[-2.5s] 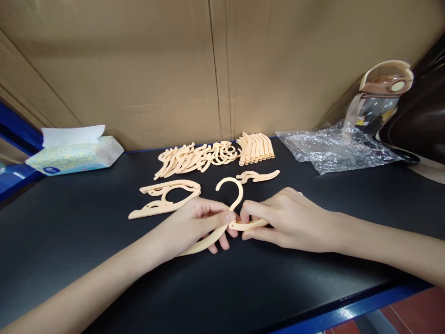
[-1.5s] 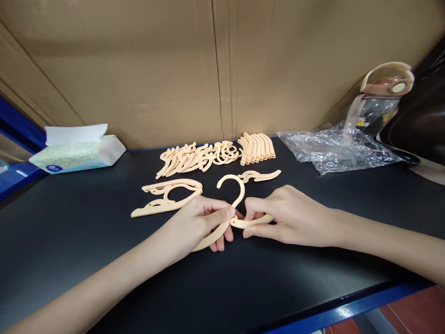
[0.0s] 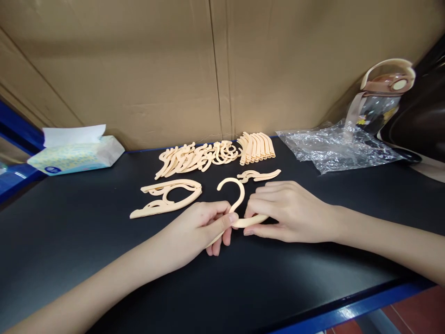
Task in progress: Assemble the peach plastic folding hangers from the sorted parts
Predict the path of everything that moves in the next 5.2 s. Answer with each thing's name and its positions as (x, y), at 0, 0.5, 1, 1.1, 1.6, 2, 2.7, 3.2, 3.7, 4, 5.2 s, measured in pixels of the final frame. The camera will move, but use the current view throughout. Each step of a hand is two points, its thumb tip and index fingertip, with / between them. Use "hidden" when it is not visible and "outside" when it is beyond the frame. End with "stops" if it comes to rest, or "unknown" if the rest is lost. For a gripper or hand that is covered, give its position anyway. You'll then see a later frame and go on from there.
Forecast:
peach folding hanger body with hook: (234, 217) (232, 214) (232, 215) (233, 214) (237, 211) (239, 209) (255, 213) (250, 209) (256, 208) (256, 208) (268, 209)
left hand: (242, 216)/(229, 237) (247, 223)/(222, 237) (247, 223)/(222, 236) (246, 222)/(224, 236) (245, 221)/(227, 237) (244, 223)/(221, 240) (246, 245)/(228, 246) (237, 230)/(229, 231) (232, 222)/(229, 223) (229, 220)/(231, 220) (236, 231)/(246, 223)
right hand: (247, 230)/(257, 222) (246, 222)/(250, 212) (246, 221)/(247, 210) (247, 220)/(246, 208) (248, 218)/(246, 204) (249, 217)/(240, 198) (252, 202)/(253, 204) (262, 196)/(254, 204) (265, 193)/(254, 197) (263, 193)/(257, 197) (261, 173)/(259, 177)

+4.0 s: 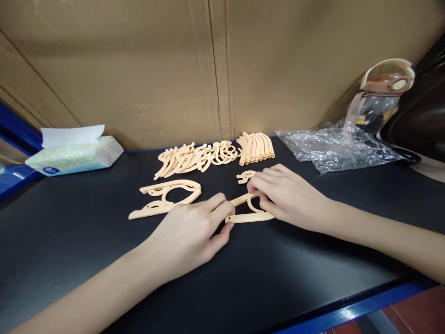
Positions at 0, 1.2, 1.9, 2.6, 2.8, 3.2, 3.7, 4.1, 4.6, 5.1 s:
peach folding hanger body with hook: (255, 209) (267, 209) (270, 209) (264, 211) (264, 211) (264, 211) (262, 215) (260, 213) (256, 206) (259, 199)
peach curved hanger end piece: hidden (258, 177) (256, 174) (242, 182) (240, 184) (227, 191) (223, 190) (225, 203) (226, 207) (226, 207)
left hand: (229, 220)/(230, 221) (235, 232)/(245, 224) (238, 233)/(250, 222) (236, 224)/(246, 186) (235, 222)/(245, 180) (234, 218)/(241, 184) (231, 215)/(227, 208) (226, 212)/(215, 224) (227, 215)/(217, 229) (227, 215)/(217, 228)
right hand: (263, 194)/(256, 197) (260, 173)/(259, 177) (261, 171)/(261, 175) (252, 192)/(252, 191) (251, 198)/(248, 193) (248, 215)/(236, 209) (248, 226)/(249, 218) (249, 232)/(251, 221) (248, 223)/(251, 217) (250, 222)/(253, 217)

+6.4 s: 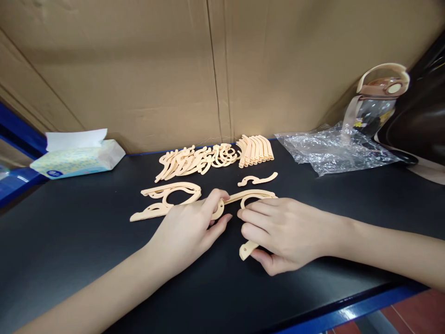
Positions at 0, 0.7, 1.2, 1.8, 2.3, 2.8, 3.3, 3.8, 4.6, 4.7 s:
peach folding hanger body with hook: (256, 206) (254, 205) (252, 205) (264, 190) (260, 193) (260, 190) (261, 185) (260, 187) (261, 192) (261, 193)
left hand: (224, 215)/(225, 203) (221, 214)/(219, 215) (221, 213)/(222, 210) (220, 208)/(221, 180) (219, 208)/(222, 188) (220, 209)/(217, 197) (222, 215)/(231, 194) (224, 214)/(215, 227) (233, 218)/(221, 227) (233, 218)/(222, 228)
right hand: (253, 247)/(256, 238) (250, 237)/(255, 231) (244, 235)/(252, 225) (246, 230)/(247, 227) (248, 225)/(248, 226) (245, 223)/(249, 220) (246, 216)/(252, 213) (246, 218)/(250, 213) (246, 225)/(252, 215) (247, 222)/(252, 215)

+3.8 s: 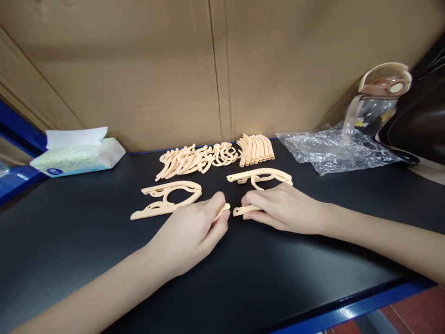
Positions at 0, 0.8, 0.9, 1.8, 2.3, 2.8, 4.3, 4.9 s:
peach folding hanger body with hook: (261, 185) (262, 190) (262, 191) (261, 188) (262, 185) (258, 188) (257, 192) (255, 195)
left hand: (225, 212)/(216, 224) (234, 215)/(222, 225) (235, 215)/(223, 226) (230, 218)/(219, 230) (232, 214)/(222, 219) (235, 221)/(219, 225) (230, 222)/(217, 228) (231, 220)/(218, 222)

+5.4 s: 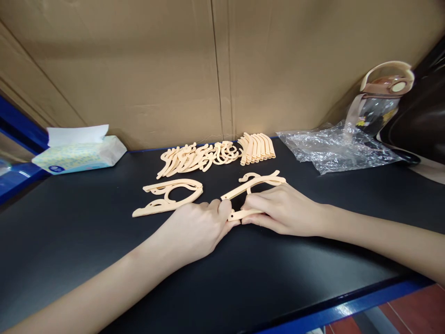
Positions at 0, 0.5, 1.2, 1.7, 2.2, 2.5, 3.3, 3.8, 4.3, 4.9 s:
peach curved hanger end piece: (226, 217) (226, 217) (225, 218) (199, 219) (224, 206) (224, 214) (225, 214) (226, 217) stops
left hand: (230, 217)/(218, 221) (227, 216)/(217, 221) (231, 218)/(219, 219) (235, 222)/(221, 227) (225, 210)/(220, 219) (238, 223)/(216, 226) (241, 218)/(220, 225) (241, 224)/(219, 227) (236, 222)/(219, 222) (231, 219)/(220, 226)
right hand: (247, 217)/(250, 216) (247, 217)/(251, 216) (246, 219)/(252, 217) (248, 213)/(253, 211) (249, 209)/(251, 206) (248, 208)/(249, 205) (248, 217)/(252, 213) (247, 220)/(252, 216) stops

